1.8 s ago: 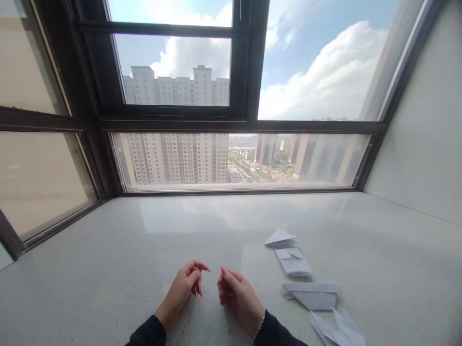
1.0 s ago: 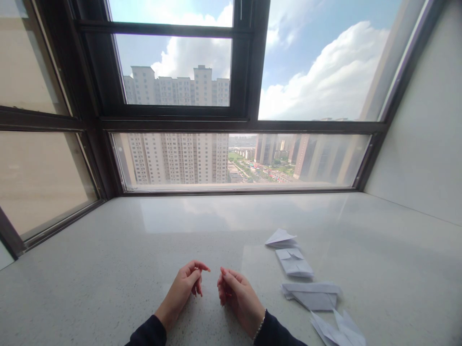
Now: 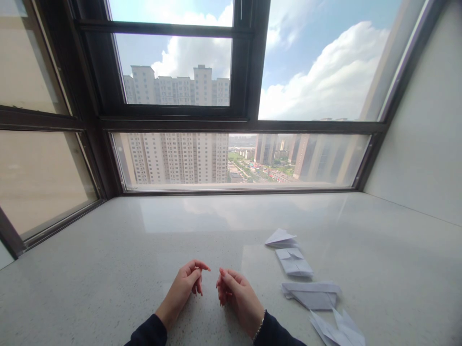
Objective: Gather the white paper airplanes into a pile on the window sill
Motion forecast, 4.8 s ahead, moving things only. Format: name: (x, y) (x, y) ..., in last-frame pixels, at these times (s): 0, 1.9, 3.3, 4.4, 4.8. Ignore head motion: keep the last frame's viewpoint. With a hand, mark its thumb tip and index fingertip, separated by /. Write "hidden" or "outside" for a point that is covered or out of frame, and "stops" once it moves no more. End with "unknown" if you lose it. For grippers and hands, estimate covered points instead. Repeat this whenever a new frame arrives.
square folded white paper airplane: (294, 261) (294, 261) (198, 297) (198, 305) (201, 307)
long white paper airplane: (312, 294) (312, 294) (213, 261) hidden hidden
pointed winged white paper airplane: (338, 330) (338, 330) (213, 301) (220, 287) (222, 288)
layered white paper airplane: hidden (196, 248) (192, 246) (205, 248) (206, 249)
left hand: (203, 269)/(208, 271) (194, 260)/(196, 252) (202, 268)/(195, 247) (193, 274)/(199, 255) (211, 280)/(209, 259)

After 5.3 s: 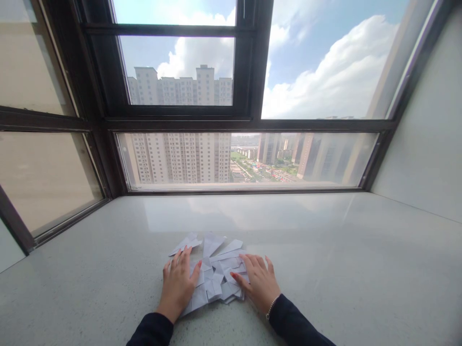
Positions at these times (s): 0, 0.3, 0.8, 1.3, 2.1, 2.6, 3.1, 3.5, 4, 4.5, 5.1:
square folded white paper airplane: (195, 298) (197, 304) (197, 312) (197, 313) (197, 317) (202, 326) (200, 324) (197, 324) (197, 320) (199, 325) (193, 314)
long white paper airplane: (230, 258) (229, 254) (226, 259) (228, 260) (231, 261) (234, 262) (234, 262) (234, 262) (234, 262) (237, 262) (234, 269)
pointed winged white paper airplane: (230, 287) (231, 287) (235, 291) (226, 288) (237, 290) (237, 296) (234, 325) (234, 325) (226, 330) (256, 323) (256, 323)
left hand: (196, 265)/(193, 251) (204, 268)/(203, 253) (202, 266)/(201, 251) (208, 276)/(201, 253) (206, 269)/(206, 250) (217, 285)/(217, 258) (208, 273)/(210, 253) (201, 269)/(207, 252) (202, 268)/(206, 253) (218, 285)/(217, 256) (212, 274)/(207, 248)
right hand: (232, 273)/(237, 257) (233, 267)/(232, 261) (234, 266)/(232, 255) (231, 284)/(232, 259) (236, 264)/(234, 255) (232, 283)/(228, 263) (233, 270)/(227, 266) (222, 305)/(219, 293) outside/(209, 286) (237, 268)/(238, 252) (235, 267)/(235, 258)

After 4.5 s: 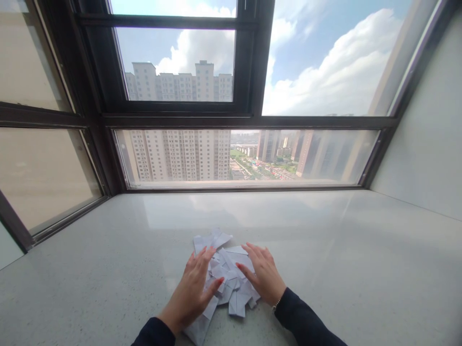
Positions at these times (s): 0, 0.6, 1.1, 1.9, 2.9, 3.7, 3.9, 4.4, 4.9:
square folded white paper airplane: (201, 322) (194, 311) (197, 321) (196, 327) (169, 293) (174, 293) (176, 293) (180, 293) (180, 293)
long white paper airplane: (238, 259) (235, 266) (241, 291) (240, 309) (240, 309) (240, 309) (240, 309) (243, 313) (234, 289)
left hand: (219, 282)/(217, 253) (213, 271)/(208, 245) (221, 284)/(215, 251) (214, 278)/(215, 248) (211, 271)/(203, 249) (207, 266)/(201, 249) (215, 274)/(210, 251) (247, 328)/(250, 285) (230, 299)/(228, 261)
right hand: (238, 265)/(239, 249) (236, 264)/(235, 255) (240, 260)/(235, 254) (260, 263)/(246, 249) (263, 258)/(252, 254) (249, 252)/(250, 254) (245, 254)/(244, 261) (242, 256)/(240, 266) (250, 249)/(247, 252)

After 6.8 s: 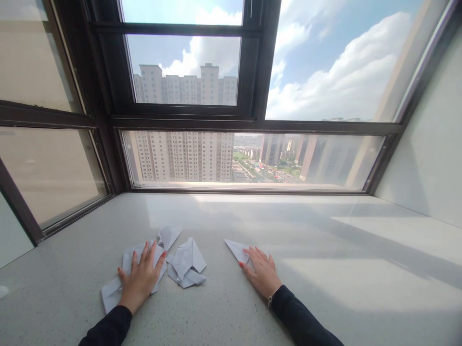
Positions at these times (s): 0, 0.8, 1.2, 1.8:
small triangular white paper airplane: (239, 252) (223, 261) (171, 238) hidden
square folded white paper airplane: (114, 293) (137, 275) stops
long white paper airplane: (150, 264) (164, 257) stops
left hand: (164, 259)/(160, 239) (201, 269)/(220, 259) (176, 259)/(183, 244) (213, 275)/(213, 261)
right hand: (241, 262)/(242, 251) (238, 266)/(230, 250) (242, 265)/(234, 250) (237, 267)/(233, 254)

